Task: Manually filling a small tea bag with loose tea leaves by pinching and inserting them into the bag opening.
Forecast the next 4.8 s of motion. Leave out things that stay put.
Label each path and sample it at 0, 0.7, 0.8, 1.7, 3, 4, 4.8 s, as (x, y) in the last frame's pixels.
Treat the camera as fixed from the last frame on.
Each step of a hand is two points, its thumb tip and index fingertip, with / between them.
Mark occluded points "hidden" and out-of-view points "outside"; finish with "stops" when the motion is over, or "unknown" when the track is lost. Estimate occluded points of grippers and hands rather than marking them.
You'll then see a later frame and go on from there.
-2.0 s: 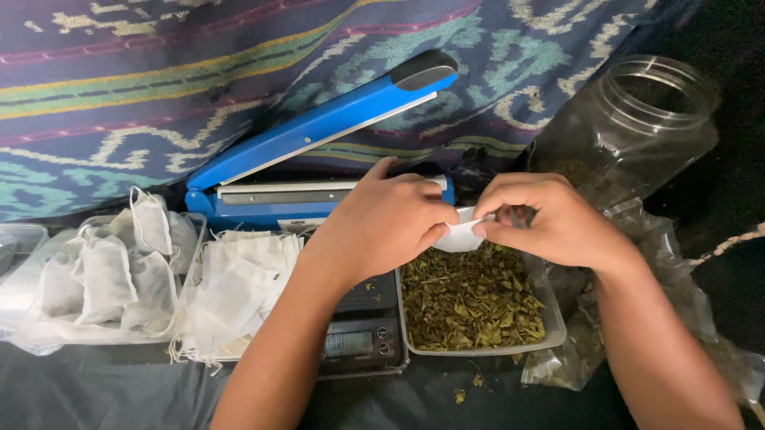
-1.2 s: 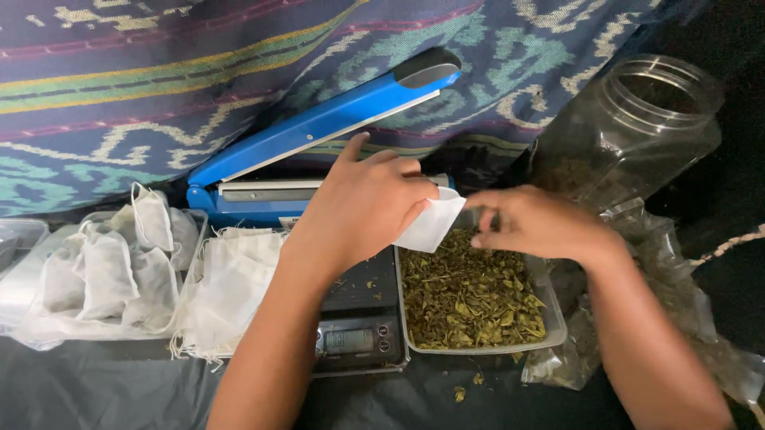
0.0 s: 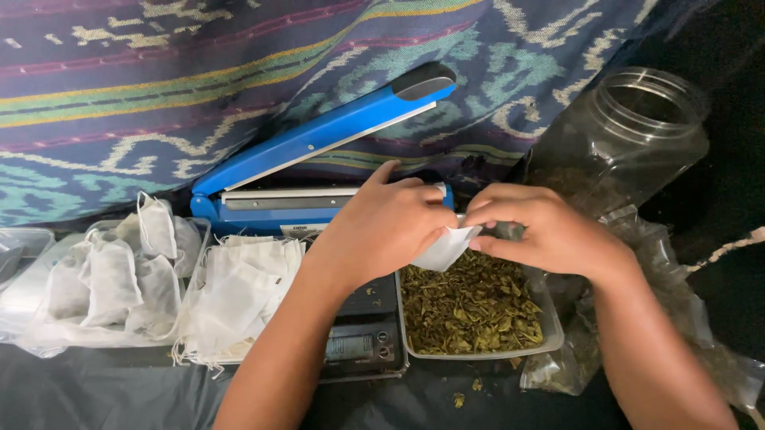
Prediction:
small white tea bag: (446, 246) (430, 239) (435, 234) (426, 232) (421, 231) (447, 249) (456, 242)
left hand: (438, 227)/(442, 236) (421, 214)/(426, 227) (422, 212)/(423, 229) (415, 208)/(417, 225) (411, 208)/(414, 225) (441, 228)/(437, 244) (443, 223)/(442, 235)
right hand: (474, 245)/(460, 228) (487, 232)/(469, 215) (484, 231)/(468, 216) (458, 289)/(453, 266) (466, 304)/(445, 283) (490, 222)/(482, 200) (483, 226)/(464, 225)

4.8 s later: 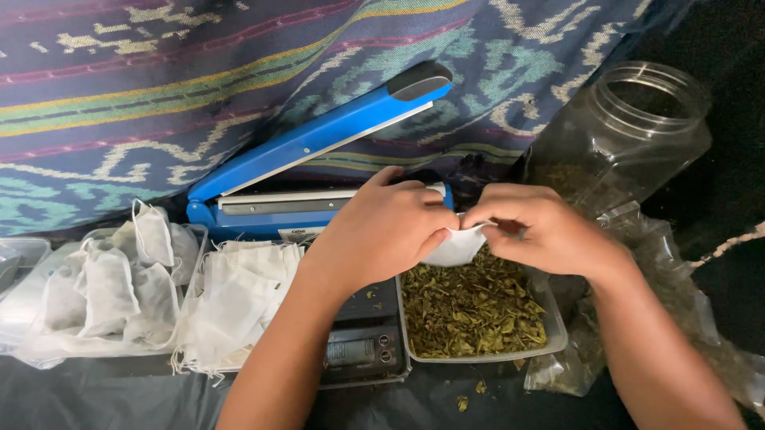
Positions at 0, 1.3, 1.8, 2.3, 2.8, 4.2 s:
small white tea bag: (455, 245) (426, 235) (436, 245) (434, 248) (432, 243) (445, 236)
left hand: (442, 226)/(442, 237) (415, 211)/(413, 233) (426, 219)/(420, 246) (426, 220)/(417, 246) (422, 215)/(415, 243) (430, 220)/(424, 229)
right hand: (483, 228)/(463, 227) (463, 297)/(440, 258) (476, 241)/(470, 234) (484, 234)/(460, 201) (474, 266)/(467, 271) (476, 223)/(463, 220)

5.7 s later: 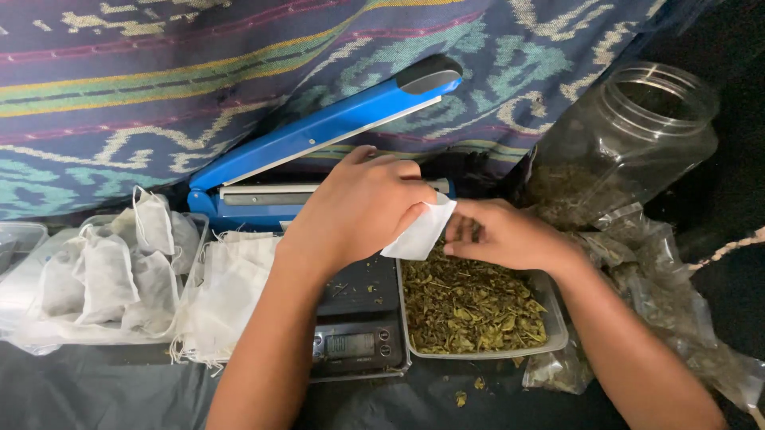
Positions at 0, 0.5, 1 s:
small white tea bag: (421, 229) (432, 232) (447, 245)
pinch of dried tea leaves: hidden (465, 255) (481, 208)
left hand: (421, 205)/(415, 209) (430, 212)/(424, 221) (437, 221)/(435, 247)
right hand: (449, 249)/(434, 216) (456, 272)/(448, 265) (481, 225)/(467, 196)

